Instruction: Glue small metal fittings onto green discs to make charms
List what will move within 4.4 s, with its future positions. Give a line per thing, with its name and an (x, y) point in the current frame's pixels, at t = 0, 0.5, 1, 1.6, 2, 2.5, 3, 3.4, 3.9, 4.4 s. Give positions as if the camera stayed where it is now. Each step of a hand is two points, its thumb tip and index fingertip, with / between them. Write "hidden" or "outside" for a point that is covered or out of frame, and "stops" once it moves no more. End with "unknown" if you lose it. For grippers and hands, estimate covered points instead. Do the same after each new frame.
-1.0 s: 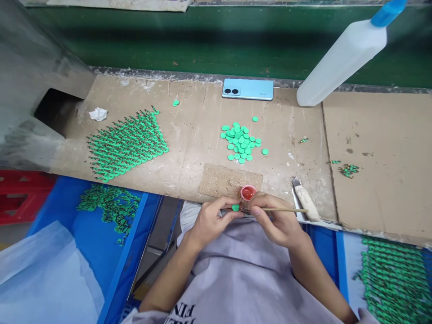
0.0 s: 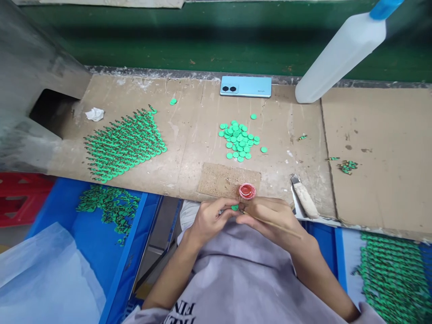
thin wooden glue brush: (273, 224) (378, 209) (342, 162) (292, 227) (292, 228) (289, 230) (291, 230) (288, 226) stops
green disc: (235, 208) (230, 202) (230, 197) (238, 209) (244, 216) (246, 229) (249, 237) (249, 238) (249, 241) (251, 241)
small metal fitting with green bead: hidden hidden hidden (254, 213) (252, 216) (251, 225) (253, 231) (251, 230) (253, 233) (254, 233)
left hand: (233, 208)/(240, 205) (233, 205)/(237, 201) (234, 201)/(236, 195) (245, 215)/(247, 204) (254, 224)/(252, 211) (255, 231)/(249, 228) (260, 245)/(246, 238) (253, 240)/(238, 241) (251, 242)/(228, 254) (260, 251)/(225, 250)
right hand: (240, 219)/(251, 226) (332, 188)/(311, 179) (332, 156)/(323, 157) (256, 219)/(256, 219) (256, 218)/(252, 219) (257, 220)/(251, 226) (258, 225)/(253, 234) (251, 226)/(254, 225) (254, 231)/(261, 228) (255, 229)/(259, 228)

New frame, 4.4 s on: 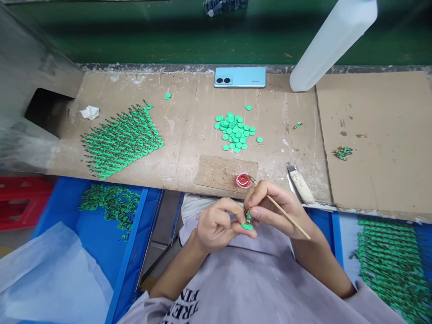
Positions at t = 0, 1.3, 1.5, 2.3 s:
left hand: (256, 234)/(222, 235) (261, 236)/(235, 228) (261, 234)/(237, 227) (257, 227)/(226, 228)

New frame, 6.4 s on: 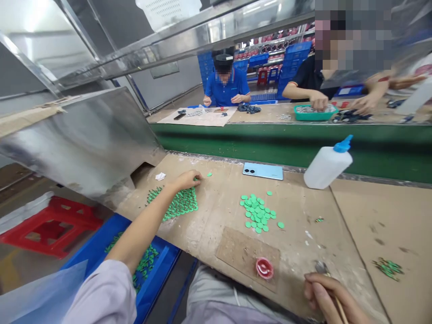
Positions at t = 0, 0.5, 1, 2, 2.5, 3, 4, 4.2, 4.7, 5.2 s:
thin wooden glue brush: hidden hidden (347, 314) (431, 298) (406, 294) (385, 307) (331, 280) (325, 287) (297, 269) (290, 264)
green disc: (281, 225) (281, 225) (281, 225) (281, 225) (269, 229) (253, 235) (244, 260) (245, 265) (247, 268) (251, 272)
small metal fitting with green bead: hidden hidden hidden hidden hidden (350, 274) hidden hidden (298, 284) hidden
left hand: (204, 183)/(203, 179) (202, 181)/(201, 177) (201, 178)/(200, 174) (275, 223)/(281, 221) (283, 224)/(284, 231) (259, 239)/(261, 233) (250, 266)/(251, 260) (253, 271)/(251, 263) (251, 271)/(254, 266) (256, 278)/(259, 270)

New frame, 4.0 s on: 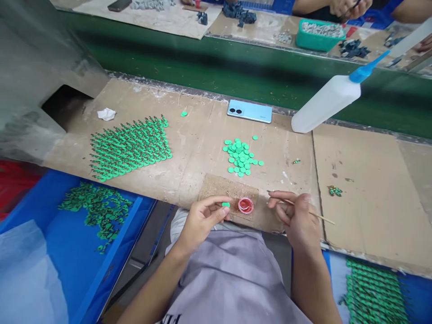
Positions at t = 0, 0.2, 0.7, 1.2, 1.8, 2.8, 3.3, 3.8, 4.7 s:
thin wooden glue brush: (302, 209) (296, 215) (277, 205) (269, 201) (271, 201) (270, 220) (267, 220) (249, 237) (278, 203)
green disc: (225, 204) (227, 208) (228, 210) (231, 212) (230, 211) (234, 214) stops
left hand: (233, 209)/(231, 202) (235, 213)/(231, 205) (232, 212)/(233, 206) (236, 216)/(237, 209) (236, 216)/(235, 208) (237, 220)/(241, 208) (238, 220)/(242, 208) (237, 221)/(242, 213) (237, 220)/(240, 210)
right hand: (299, 191)/(270, 193) (272, 202)/(270, 201) (258, 202)/(254, 211) (252, 200)/(250, 211) (253, 199)/(250, 211) (249, 215)/(243, 220) (246, 216)/(241, 221) (235, 224)/(235, 232) (262, 200)/(257, 208)

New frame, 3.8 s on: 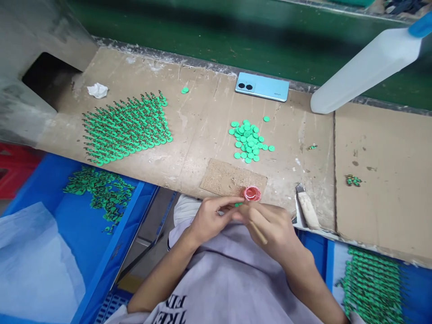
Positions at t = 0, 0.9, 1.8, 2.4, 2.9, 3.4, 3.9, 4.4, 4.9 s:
thin wooden glue brush: (255, 227) (290, 192) (276, 189) (283, 207) (277, 205) (276, 205) (261, 228) (367, 244) (293, 212)
green disc: (238, 204) (239, 202) (238, 201) (239, 202) (239, 202) (240, 202) (239, 204) (242, 208) (256, 222)
left hand: (242, 209)/(248, 201) (242, 208)/(245, 198) (242, 207)/(245, 197) (241, 206)/(246, 197) (242, 206)/(246, 197) (242, 206)/(247, 197) (238, 207)/(246, 199) (243, 212)/(249, 203) (267, 231)/(261, 220)
right hand: (240, 213)/(239, 221) (272, 189)/(265, 197) (260, 187)/(257, 198) (264, 205)/(255, 208) (259, 203)/(252, 207) (256, 203)/(250, 207) (239, 215)/(250, 227) (323, 215)/(305, 225) (272, 205)/(288, 211)

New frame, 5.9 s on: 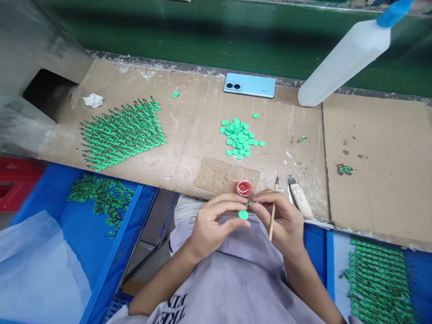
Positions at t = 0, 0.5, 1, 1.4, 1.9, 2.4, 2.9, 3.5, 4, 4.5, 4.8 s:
thin wooden glue brush: (273, 210) (278, 221) (274, 225) (275, 226) (275, 227) (273, 228) (267, 226) (267, 223) (268, 221) stops
green disc: (243, 215) (245, 220) (244, 231) (245, 235) (246, 237) (243, 238) (237, 236) (241, 237) (243, 234) stops
small metal fitting with green bead: (250, 204) (250, 216) (247, 226) (248, 230) (249, 231) (246, 233) (239, 229) (242, 231) (245, 229) stops
left hand: (254, 225)/(250, 212) (255, 229)/(252, 217) (251, 233)/(245, 232) (250, 235)/(244, 236) (251, 244)/(233, 239) (242, 231)/(227, 239) (239, 230)/(213, 241) (247, 238)/(223, 238) (249, 237)/(224, 236) (254, 243)/(228, 236) (254, 242)/(226, 233)
right hand: (251, 205)/(253, 203) (253, 217)/(250, 215) (248, 221)/(247, 225) (248, 225)/(249, 229) (248, 225)/(249, 232) (245, 228)/(247, 233) (239, 226)/(244, 224) (240, 224)/(247, 222) (240, 221)/(249, 220) (238, 222)/(252, 219) (240, 218)/(251, 219)

